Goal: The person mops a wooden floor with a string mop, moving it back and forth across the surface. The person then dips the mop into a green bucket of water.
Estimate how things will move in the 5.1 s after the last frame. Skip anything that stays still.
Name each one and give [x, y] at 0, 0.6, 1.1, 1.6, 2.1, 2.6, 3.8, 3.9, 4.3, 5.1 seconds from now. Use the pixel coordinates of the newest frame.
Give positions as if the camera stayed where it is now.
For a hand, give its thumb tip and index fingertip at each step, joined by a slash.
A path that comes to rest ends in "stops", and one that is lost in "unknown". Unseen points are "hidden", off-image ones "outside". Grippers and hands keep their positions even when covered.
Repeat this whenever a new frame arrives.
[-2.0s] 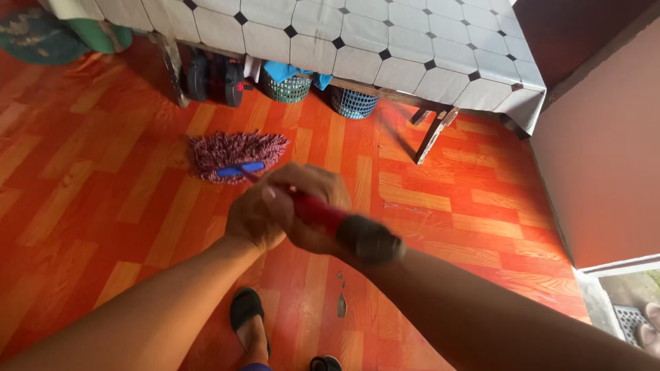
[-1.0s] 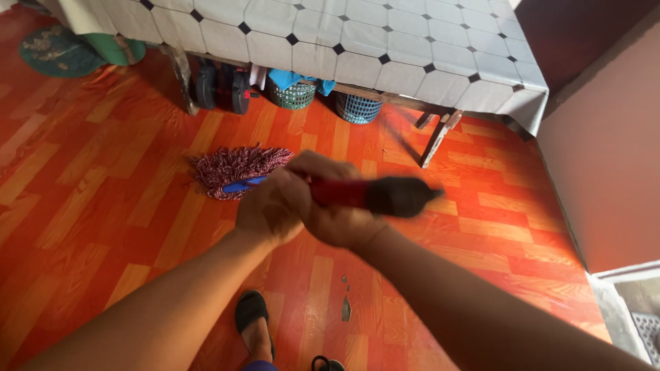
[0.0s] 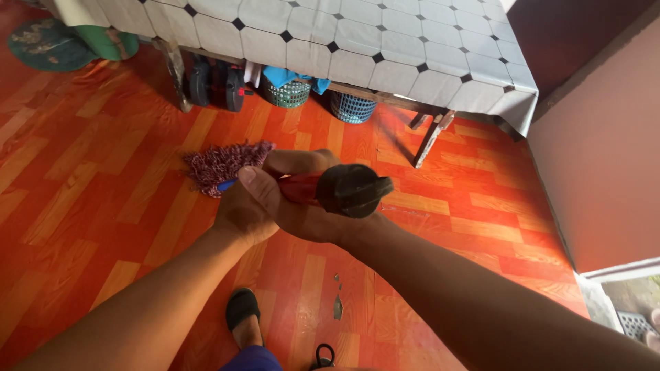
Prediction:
string mop with red handle: [227, 180] [210, 135] [225, 189] [215, 138] [227, 182] [229, 147] [251, 121] [253, 118] [265, 148] [262, 135]
left hand: [290, 188]/[292, 186] [259, 168]/[263, 171] [296, 185]/[290, 187] [269, 188]/[269, 190] [312, 187]/[316, 181] [286, 176]/[295, 165] [297, 170]/[295, 168] [295, 167]/[295, 169] [331, 172]/[321, 155] [315, 191]/[305, 177]
right hand: [252, 183]/[282, 194] [225, 196]/[237, 187] [274, 169]/[287, 183] [228, 195]/[234, 194] [281, 179]/[290, 183] [250, 165]/[255, 160] [250, 169]/[257, 160] [251, 175]/[262, 169] [288, 154]/[301, 157] [288, 178]/[296, 183]

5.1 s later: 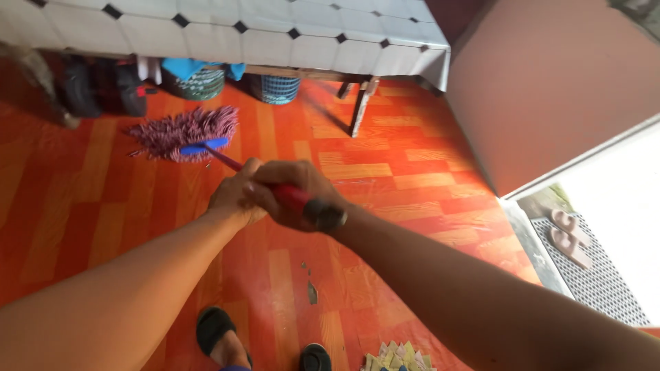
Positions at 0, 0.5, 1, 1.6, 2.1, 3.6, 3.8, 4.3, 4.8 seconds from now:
string mop with red handle: [204, 146] [257, 167] [229, 102] [195, 114] [217, 97] [216, 96] [230, 93] [244, 79] [248, 86]
left hand: [273, 191]/[259, 178] [309, 210]/[310, 205] [274, 184]/[278, 166] [286, 153]/[290, 152] [273, 169]/[281, 158] [296, 124]/[295, 123] [294, 142]/[293, 142] [299, 124]/[307, 135] [314, 129]/[313, 126]
right hand: [250, 192]/[258, 194] [289, 192]/[290, 189] [250, 177]/[259, 173] [259, 107]/[261, 117] [241, 164]/[249, 159] [281, 60]/[285, 65] [277, 98]/[277, 96] [265, 126]/[272, 128] [307, 71]/[306, 72]

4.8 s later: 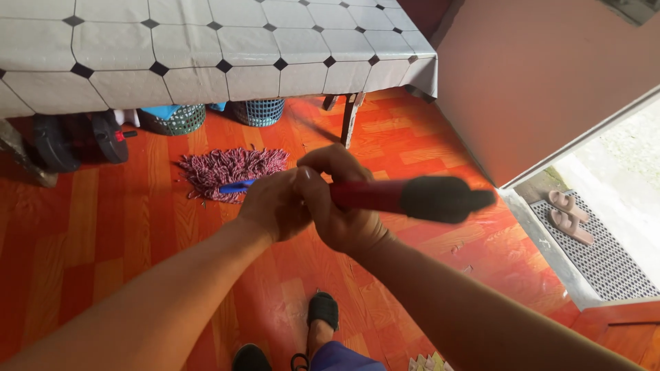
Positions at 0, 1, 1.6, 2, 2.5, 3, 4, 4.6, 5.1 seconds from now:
string mop with red handle: [237, 185] [232, 185] [217, 173] [200, 199] [206, 167] [203, 210] [228, 219] [275, 197] [277, 218]
left hand: [314, 200]/[310, 195] [318, 204]/[311, 199] [264, 199]/[270, 213] [290, 208]/[285, 194] [272, 197]/[275, 208] [295, 214]/[292, 211] [301, 224]/[296, 202] [326, 227]/[328, 232] [333, 199]/[345, 189]
right hand: [305, 174]/[303, 172] [304, 176]/[301, 170] [252, 261]/[261, 251] [260, 190]/[260, 189] [248, 242]/[257, 234] [288, 194]/[296, 202] [284, 238]/[289, 229] [317, 253]/[322, 248] [336, 239]/[338, 232]

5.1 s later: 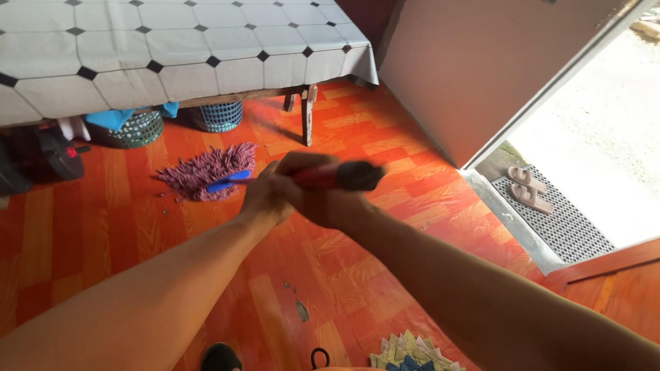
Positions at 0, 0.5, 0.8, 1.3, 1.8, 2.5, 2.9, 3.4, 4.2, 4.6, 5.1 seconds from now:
string mop with red handle: [227, 181] [266, 166] [267, 141] [352, 151] [386, 158] [395, 134] [428, 139] [447, 121] [422, 91] [453, 103] [440, 78]
left hand: [284, 167]/[296, 158] [292, 193]/[299, 187] [306, 159]/[312, 158] [405, 158]/[418, 152] [403, 203]/[407, 201] [448, 157]/[451, 156] [456, 172]/[456, 173] [465, 159]/[465, 154] [450, 135]/[444, 132] [468, 145]/[463, 140] [460, 127]/[457, 124]
right hand: [275, 186]/[279, 182] [298, 197]/[299, 188] [306, 166]/[305, 163] [399, 152]/[401, 156] [418, 189]/[418, 184] [469, 126]/[464, 128] [484, 149]/[482, 153] [489, 139]/[488, 142] [467, 114]/[466, 112] [503, 120]/[500, 120] [486, 98]/[485, 96]

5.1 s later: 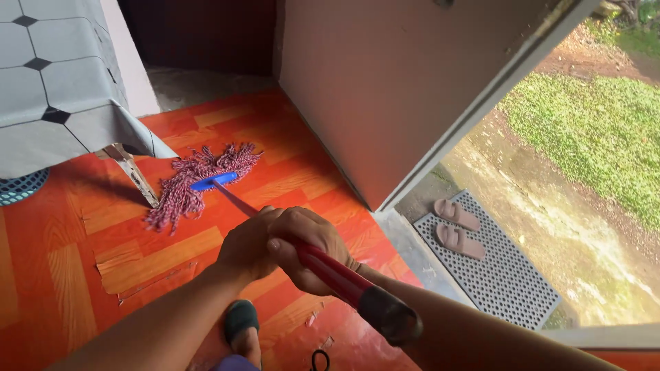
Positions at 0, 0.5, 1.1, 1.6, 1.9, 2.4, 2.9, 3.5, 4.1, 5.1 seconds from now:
string mop with red handle: [213, 181] [233, 145] [242, 157] [231, 147] [242, 168] [209, 126] [243, 150] [204, 129] [235, 148] [234, 169]
left hand: [288, 242]/[288, 231] [296, 198]/[291, 193] [313, 156]/[310, 159] [291, 223]/[288, 210] [320, 142]/[311, 143] [270, 188]/[268, 189] [324, 146]/[317, 141] [274, 205]/[272, 194] [307, 165]/[298, 159] [307, 149]/[300, 150]
right hand: [275, 244]/[275, 237] [281, 195]/[284, 186] [306, 130]/[307, 127] [294, 226]/[292, 210] [314, 102]/[315, 124] [272, 200]/[274, 196] [301, 126]/[297, 135] [275, 200]/[279, 200] [295, 150]/[291, 145] [288, 120]/[294, 129]

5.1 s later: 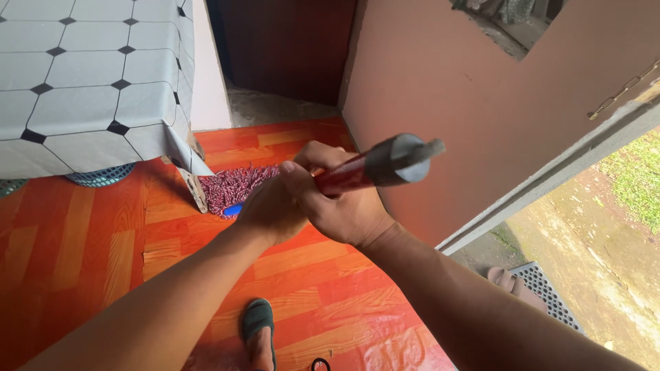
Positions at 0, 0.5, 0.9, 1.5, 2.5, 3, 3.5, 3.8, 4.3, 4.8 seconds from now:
string mop with red handle: [234, 205] [230, 153] [239, 170] [221, 153] [243, 218] [226, 173] [242, 318] [170, 346] [100, 369] outside
left hand: [321, 195]/[317, 193] [301, 218]/[299, 208] [310, 223]/[308, 219] [295, 211]/[294, 213] [326, 256]/[324, 249] [283, 228]/[283, 230] [315, 277]/[308, 265] [249, 310]/[241, 296] [211, 312]/[204, 301] [183, 350]/[172, 342]
right hand: [290, 171]/[298, 179] [285, 206]/[286, 204] [279, 233]/[285, 231] [271, 210]/[274, 206] [298, 272]/[307, 276] [265, 267]/[266, 257] [317, 364]/[300, 352] outside outside outside

